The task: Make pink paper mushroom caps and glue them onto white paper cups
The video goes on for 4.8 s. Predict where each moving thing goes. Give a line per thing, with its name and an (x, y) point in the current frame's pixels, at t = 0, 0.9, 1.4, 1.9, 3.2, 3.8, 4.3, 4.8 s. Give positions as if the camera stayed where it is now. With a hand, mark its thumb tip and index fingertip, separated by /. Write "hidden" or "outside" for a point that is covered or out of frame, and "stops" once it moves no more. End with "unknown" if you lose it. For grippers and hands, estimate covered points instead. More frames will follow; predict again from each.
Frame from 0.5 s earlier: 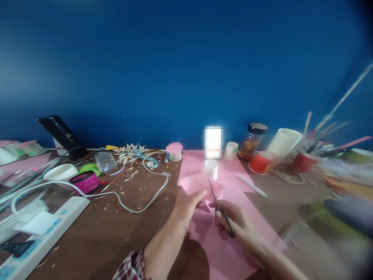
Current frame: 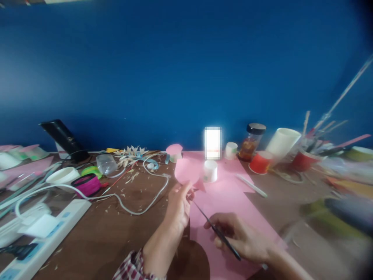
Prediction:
black-handled scissors: (213, 226) (215, 214) (220, 204) (220, 202) (221, 202) (221, 203) (220, 204) (220, 206)
pink paper circle cutout: (189, 172) (191, 177) (199, 185) (201, 189) stops
left hand: (193, 180)/(190, 185) (199, 184)/(196, 187) (208, 191)/(204, 194) (213, 194)/(209, 197) (212, 195)/(210, 197) (212, 194)/(209, 197) (209, 190)/(205, 196) (211, 192)/(207, 193)
right hand: (212, 240)/(206, 230) (213, 217)/(209, 215) (217, 208)/(212, 203) (216, 210)/(212, 203) (218, 209)/(215, 204) (218, 208)/(215, 203) (217, 210)/(213, 206) (215, 212)/(213, 208)

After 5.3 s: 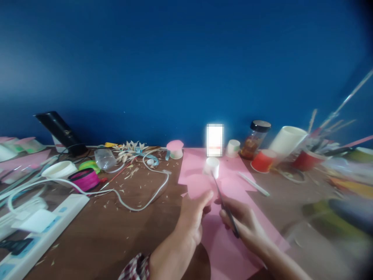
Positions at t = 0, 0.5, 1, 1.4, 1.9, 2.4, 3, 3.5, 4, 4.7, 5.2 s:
right hand: (220, 211)/(216, 204) (220, 210)/(216, 205) (219, 213)/(215, 205) (219, 210)/(214, 203) (218, 212)/(215, 204) (218, 213)/(214, 205) (218, 212)/(214, 204) (219, 210)/(214, 204) (220, 211)/(215, 205) (220, 210)/(224, 220) (220, 210)/(217, 209)

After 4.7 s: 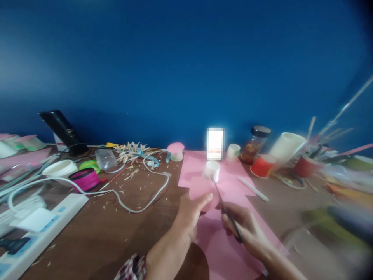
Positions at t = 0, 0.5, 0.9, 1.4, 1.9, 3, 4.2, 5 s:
right hand: (220, 213)/(223, 224) (220, 214)/(217, 213) (220, 215)/(225, 224) (221, 213)/(227, 226) (220, 214)/(218, 216) (219, 215)/(226, 225) (219, 217)/(227, 225) (220, 216)/(217, 212)

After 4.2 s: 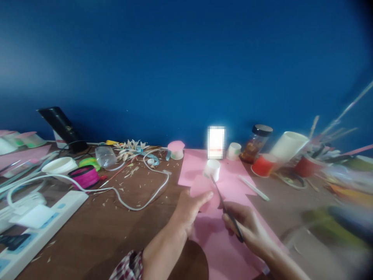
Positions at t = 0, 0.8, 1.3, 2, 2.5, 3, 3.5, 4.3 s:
right hand: (220, 216)/(228, 224) (221, 215)/(217, 211) (221, 216)/(217, 211) (221, 216)/(217, 212) (221, 217)/(217, 213) (219, 218)/(216, 212) (220, 218)/(218, 217) (219, 218)/(216, 212)

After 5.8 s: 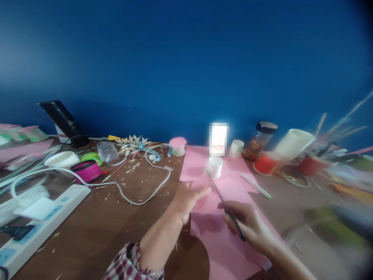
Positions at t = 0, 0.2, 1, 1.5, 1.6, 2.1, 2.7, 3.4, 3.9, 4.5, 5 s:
left hand: (213, 187)/(203, 179) (213, 187)/(204, 180) (218, 188)/(215, 190) (220, 190)/(216, 193) (221, 190)/(217, 193) (220, 190)/(218, 192) (219, 190)/(216, 193) stops
right hand: (221, 215)/(217, 209) (221, 216)/(218, 210) (221, 208)/(213, 203) (221, 209)/(215, 200) stops

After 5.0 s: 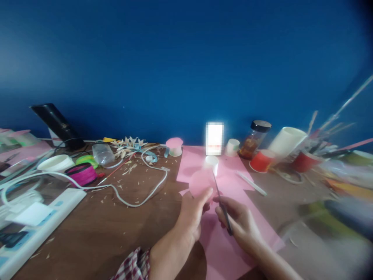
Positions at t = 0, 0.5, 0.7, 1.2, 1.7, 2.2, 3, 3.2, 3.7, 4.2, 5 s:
left hand: (214, 187)/(209, 193) (214, 187)/(210, 193) (214, 187)/(210, 192) (210, 183)/(205, 188) (211, 188)/(208, 189) (212, 187)/(209, 188) (209, 183)/(202, 185) stops

